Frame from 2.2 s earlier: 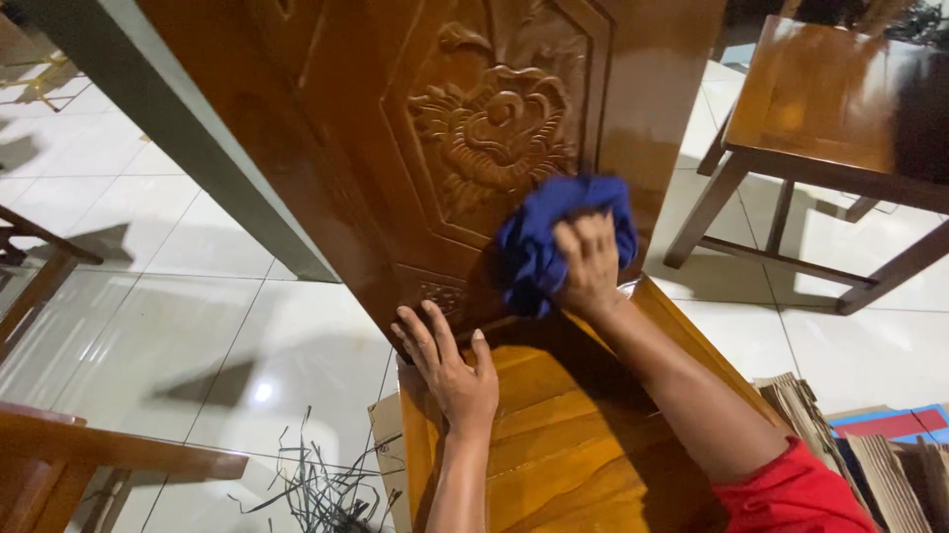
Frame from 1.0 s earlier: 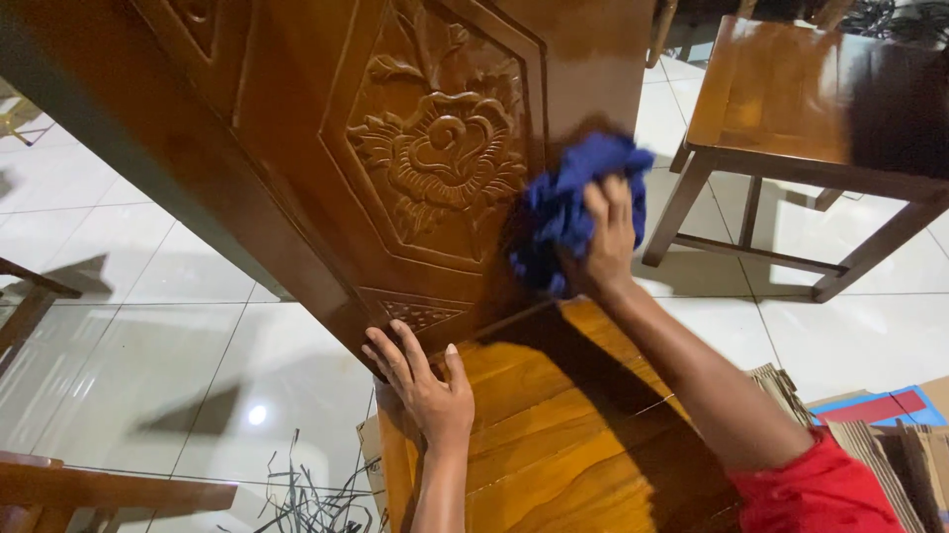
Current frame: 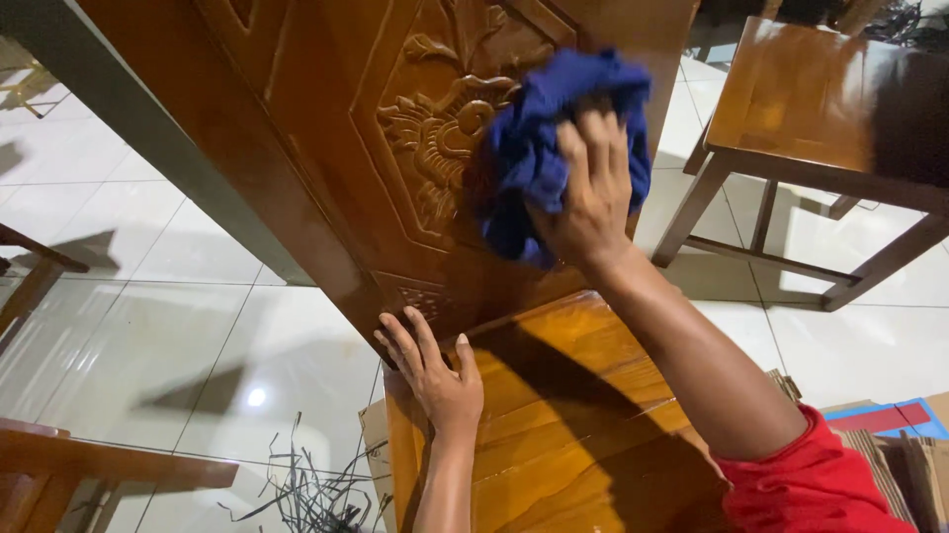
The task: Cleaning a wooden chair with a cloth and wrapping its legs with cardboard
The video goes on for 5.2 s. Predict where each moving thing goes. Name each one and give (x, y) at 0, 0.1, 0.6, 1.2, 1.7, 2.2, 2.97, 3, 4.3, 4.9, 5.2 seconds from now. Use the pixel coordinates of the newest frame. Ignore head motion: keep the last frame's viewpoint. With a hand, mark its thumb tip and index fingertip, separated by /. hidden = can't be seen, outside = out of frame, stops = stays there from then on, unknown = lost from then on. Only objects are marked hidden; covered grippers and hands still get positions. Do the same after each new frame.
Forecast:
blue cloth: (560, 151) (562, 178) (496, 121) (613, 190) (601, 272) (659, 421) (583, 349) (582, 350) (570, 478) (644, 354) (617, 321)
left hand: (460, 337)/(409, 309) (460, 338)/(410, 310) (461, 341)/(414, 311) (462, 340)/(409, 311) (461, 336)/(408, 307) (458, 331)/(408, 301) (456, 333)/(406, 301) (456, 333)/(406, 302) (486, 524)/(456, 459) (546, 460)/(520, 400) (547, 461)/(523, 400)
right hand: (519, 180)/(561, 124) (525, 201)/(556, 156) (448, 153)/(468, 94) (571, 210)/(612, 161) (587, 310)/(586, 265) (640, 411)/(661, 396) (543, 353)/(556, 298) (541, 352)/(555, 298) (529, 498)/(525, 413) (615, 342)/(631, 286) (596, 307)/(627, 267)

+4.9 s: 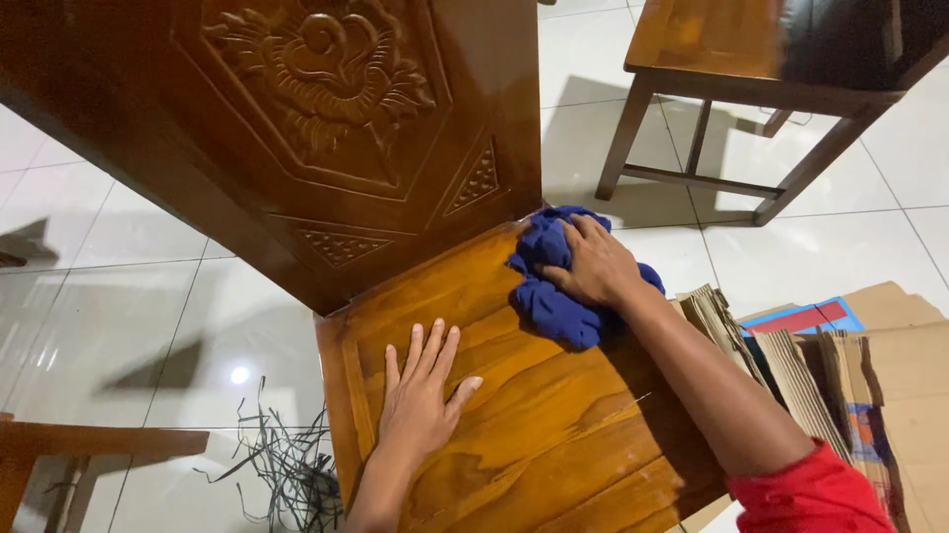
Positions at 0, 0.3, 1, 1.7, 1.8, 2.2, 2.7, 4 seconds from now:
blue cloth: (572, 278) (549, 252) (596, 350) (408, 422) (398, 464) (421, 348) (383, 516) (673, 486)
left hand: (479, 379)/(454, 329) (480, 379)/(457, 329) (457, 436)/(442, 380) outside/(334, 514) outside/(337, 518) outside/(340, 525) outside outside/(548, 497)
right hand: (545, 269)/(558, 216) (526, 239)/(556, 200) (553, 365)/(563, 296) (366, 469)/(356, 389) (368, 515)/(344, 434) (376, 372)/(382, 308) outside/(330, 480) (626, 493)/(645, 448)

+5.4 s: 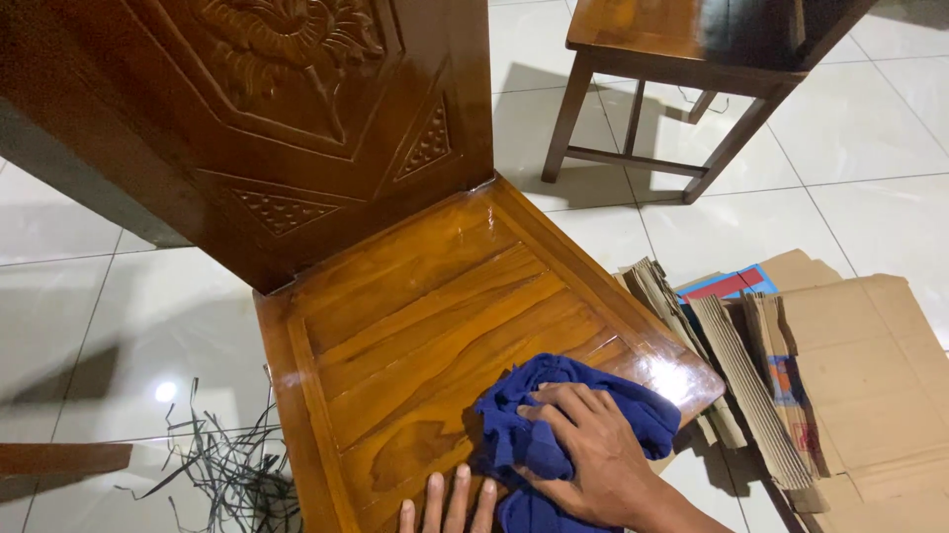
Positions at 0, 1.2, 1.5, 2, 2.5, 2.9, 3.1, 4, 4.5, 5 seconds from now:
blue cloth: (566, 437) (575, 461) (577, 484) outside outside outside outside outside (630, 517) (638, 525)
left hand: (489, 492)/(488, 480) (482, 526)/(482, 513) outside/(476, 494) outside/(474, 510) outside/(427, 529) outside outside (317, 432)/(334, 409) (322, 412)/(339, 392) (329, 442)/(350, 424)
right hand: (521, 469)/(520, 412) (530, 484)/(532, 423) (522, 488)/(532, 427) (592, 463)/(614, 412) (547, 480)/(576, 409) outside/(388, 517) outside (553, 458)/(585, 418) (546, 411)/(574, 373) (551, 421)/(576, 380)

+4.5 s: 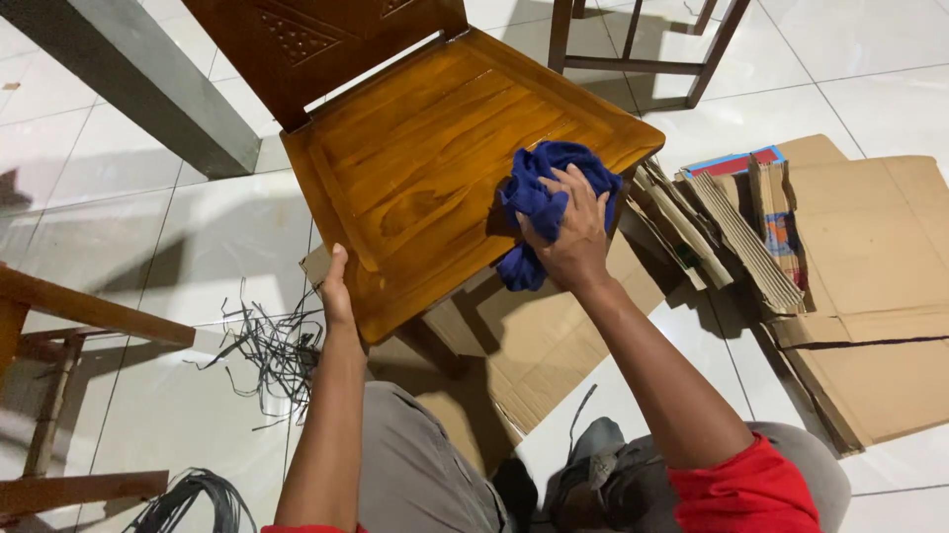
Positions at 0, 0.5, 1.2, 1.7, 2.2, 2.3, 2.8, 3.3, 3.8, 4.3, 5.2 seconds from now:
blue cloth: (552, 207) (555, 213) (599, 347) (666, 404) (652, 386) stops
wooden chair with carved backrest: (442, 151) (442, 151) (442, 151) (442, 151) (442, 151) (442, 151) (444, 160) (444, 164) (440, 162) (416, 173) (428, 173)
left hand: (341, 243)/(356, 240) (348, 262)/(367, 266) (399, 363)/(410, 356) (594, 426)/(593, 402) (553, 380)/(562, 365) (527, 358)/(535, 353) (289, 247)/(297, 252) (345, 230)/(361, 229) (344, 229)/(345, 230) (361, 267)/(367, 267) (386, 269)/(361, 289)
right hand: (515, 213)/(536, 180) (519, 219)/(539, 187) (592, 338)/(605, 310) (635, 390)/(651, 360) (585, 322)/(602, 299) (556, 294)/(579, 277) (517, 227)/(569, 210) (497, 245)/(571, 221) (499, 248)/(570, 225) (528, 220)/(575, 187) (557, 194)/(583, 162)

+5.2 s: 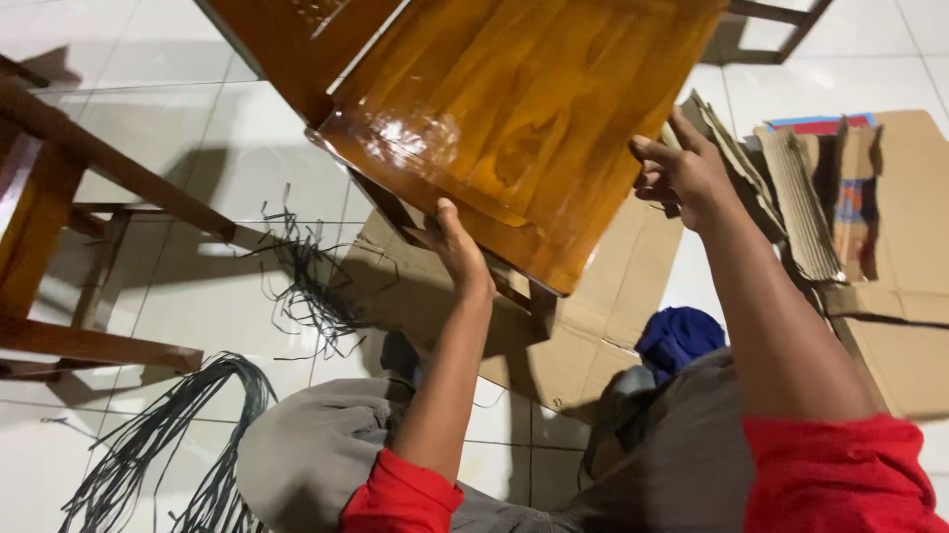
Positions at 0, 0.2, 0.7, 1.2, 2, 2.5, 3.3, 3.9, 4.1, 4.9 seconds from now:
wooden chair with carved backrest: (497, 101) (489, 90) (499, 122) stops
folded cardboard strip: hidden hidden hidden (812, 211) (799, 237) (750, 235) (559, 325) (549, 321) (548, 322) (552, 311)
left hand: (445, 196)/(412, 215) (436, 211)/(428, 214) (537, 350)/(516, 358) (602, 361)/(607, 365) (622, 347)/(624, 347) (650, 311)/(659, 293) (565, 319)/(525, 304) (532, 302)/(524, 295) (528, 301)/(527, 292) (555, 313)/(533, 302)
right hand: (638, 141)/(672, 109) (635, 137)/(633, 152) (698, 274)/(711, 265) (797, 308)/(794, 302) (757, 289)/(767, 294) (800, 241)/(805, 238) (582, 325)/(595, 296) (566, 302)/(581, 269) (560, 308)/(576, 273) (557, 327)/(584, 284)

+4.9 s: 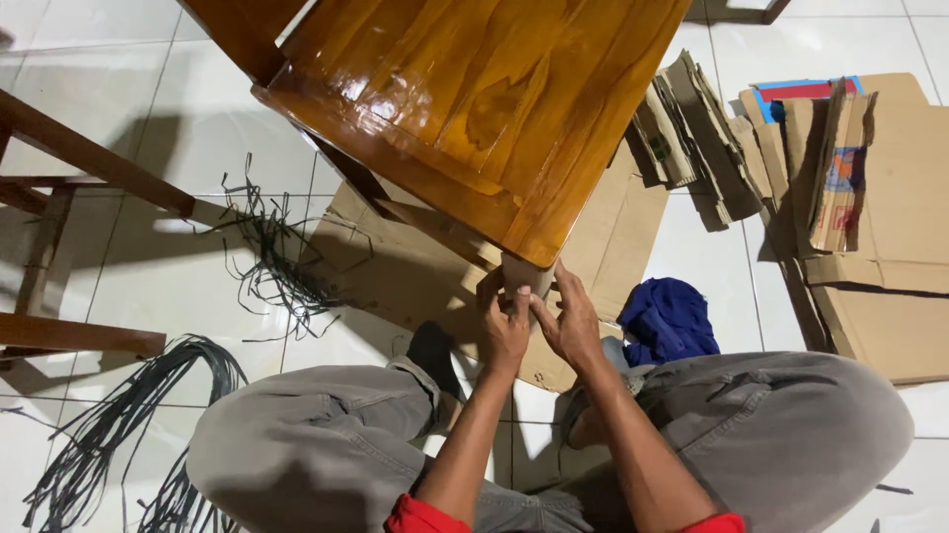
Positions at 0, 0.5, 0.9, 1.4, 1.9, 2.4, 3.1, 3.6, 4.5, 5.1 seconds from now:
folded cardboard strip: (526, 281) (527, 299) (527, 299) (527, 299) (527, 299) (527, 299) (527, 299) (527, 299) (511, 292) (524, 272)
thin black tie string: hidden hidden hidden hidden hidden (352, 282) (390, 302) (452, 309) (528, 318) hidden
left hand: (528, 283)/(506, 272) (488, 290)/(487, 302) (452, 289)/(437, 296) (379, 286)/(369, 280) (365, 285)/(360, 278) (403, 296)/(398, 291) (440, 322)/(445, 316) (455, 341)/(453, 300) (475, 266)/(460, 245) (549, 262)/(508, 237)
right hand: (531, 297)/(558, 253) (522, 330)/(571, 292) (485, 388)/(496, 372) (475, 388)/(478, 373) (477, 384)/(476, 371) (475, 378)/(475, 366) (479, 381)/(480, 367) (478, 368)/(482, 361) (552, 316)/(548, 308) (532, 274)/(539, 231)

